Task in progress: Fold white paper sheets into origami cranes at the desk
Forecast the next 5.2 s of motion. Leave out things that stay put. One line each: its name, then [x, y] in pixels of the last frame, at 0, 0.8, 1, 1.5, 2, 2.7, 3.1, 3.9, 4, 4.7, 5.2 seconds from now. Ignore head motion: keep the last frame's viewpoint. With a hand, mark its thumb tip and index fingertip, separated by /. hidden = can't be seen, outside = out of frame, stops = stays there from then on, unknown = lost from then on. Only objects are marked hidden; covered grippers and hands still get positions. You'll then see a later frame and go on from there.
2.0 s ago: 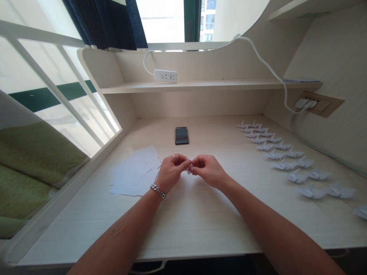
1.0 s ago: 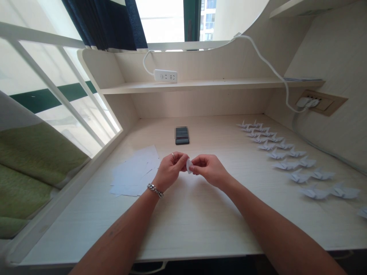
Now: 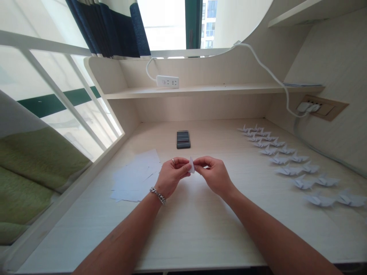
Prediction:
left hand: [193, 165]/[189, 163] [194, 165]/[191, 165] [194, 165]/[190, 165] [196, 167]/[194, 167] [196, 165]/[194, 167] [198, 171]/[193, 167] [193, 166]/[188, 162] [195, 165]/[189, 161] [195, 165]/[188, 159] [196, 164]/[190, 154] [196, 165]/[196, 160]
right hand: [193, 166]/[192, 164] [192, 167]/[194, 163] [192, 167]/[197, 164] [195, 169]/[196, 165] [195, 169]/[195, 163] [199, 170]/[195, 172] [195, 168]/[193, 170] [196, 167]/[195, 169] [195, 166]/[195, 170] [194, 164]/[194, 166] [196, 161]/[196, 163]

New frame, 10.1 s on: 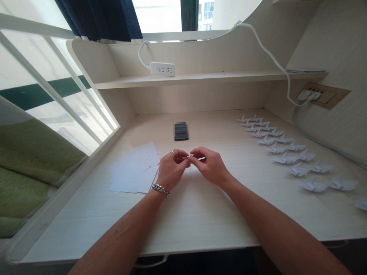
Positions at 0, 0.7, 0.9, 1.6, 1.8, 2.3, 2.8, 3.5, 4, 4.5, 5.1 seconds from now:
left hand: [193, 158]/[189, 157] [191, 158]/[190, 157] [190, 160]/[193, 160] [193, 160]/[191, 167] [193, 157]/[190, 165] [187, 151]/[186, 159] [193, 155]/[190, 166] [186, 151]/[185, 159] [189, 152]/[184, 161] [186, 150]/[182, 158] [185, 149]/[185, 162]
right hand: [192, 159]/[190, 156] [194, 156]/[193, 156] [194, 160]/[194, 164] [190, 159]/[195, 167] [191, 158]/[195, 166] [196, 151]/[196, 160] [194, 155]/[197, 164] [197, 149]/[197, 156] [205, 142]/[202, 155] [198, 148]/[202, 155] [198, 150]/[204, 157]

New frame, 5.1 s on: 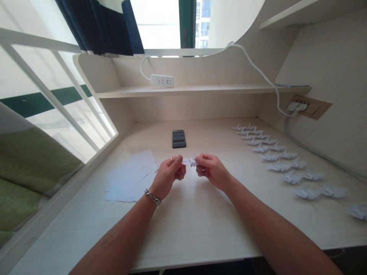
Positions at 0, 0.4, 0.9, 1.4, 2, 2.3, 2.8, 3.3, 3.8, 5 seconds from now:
white origami crane: [191, 162] [193, 161] [189, 157] [191, 157] [204, 159] [243, 182] [329, 210] [329, 207] [328, 206] [326, 209]
left hand: [183, 157]/[183, 170] [173, 151]/[175, 163] [184, 157]/[180, 165] [189, 161]/[186, 168] [191, 171]/[188, 176] [193, 171]/[189, 175] [194, 169]/[191, 170] [193, 169]/[188, 169] [193, 169]/[189, 169] [148, 171]/[150, 167]
right hand: [195, 158]/[201, 165] [196, 157]/[202, 164] [203, 149]/[207, 159] [192, 160]/[194, 163] [208, 160]/[208, 162] [249, 184]/[246, 184] [336, 212]/[331, 211] [335, 208]/[333, 208] [334, 208]/[332, 208] [195, 159]/[194, 161]

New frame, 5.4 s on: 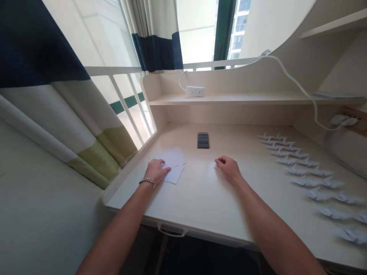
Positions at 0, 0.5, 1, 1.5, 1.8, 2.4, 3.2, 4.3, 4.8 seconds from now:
white square paper sheet: [171, 159] [168, 159] [168, 160] [174, 159] [207, 168] [213, 170] [210, 173] [212, 171] [214, 172]
left hand: [170, 168]/[165, 163] [167, 164]/[160, 158] [167, 165]/[159, 158] [170, 148]/[169, 153] [204, 153]/[202, 160] [203, 170]/[210, 170] [207, 180]/[209, 173] [207, 170]/[206, 173] [208, 170]/[204, 168]
right hand: [217, 160]/[216, 163] [217, 160]/[217, 163] [217, 160]/[216, 164] [215, 157]/[214, 161] [214, 158]/[213, 159] [219, 161]/[217, 161] [215, 178]/[212, 174] [219, 173]/[218, 176] [221, 175]/[223, 172]

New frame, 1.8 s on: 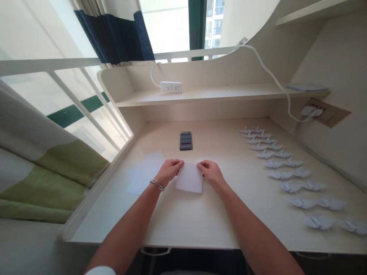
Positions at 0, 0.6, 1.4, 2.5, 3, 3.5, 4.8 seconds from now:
white square paper sheet: [190, 177] [197, 177] [193, 181] [195, 179] stops
left hand: [185, 161]/[184, 169] [186, 178]/[193, 177] [190, 189]/[192, 180] [189, 179]/[189, 181] [191, 177]/[188, 174] [191, 177]/[185, 173] [189, 176]/[185, 175]
right hand: [196, 164]/[196, 164] [202, 166]/[201, 165] [199, 186]/[195, 181] [202, 180]/[202, 183] [204, 182]/[206, 178] [206, 180]/[208, 176] [206, 178]/[210, 180]

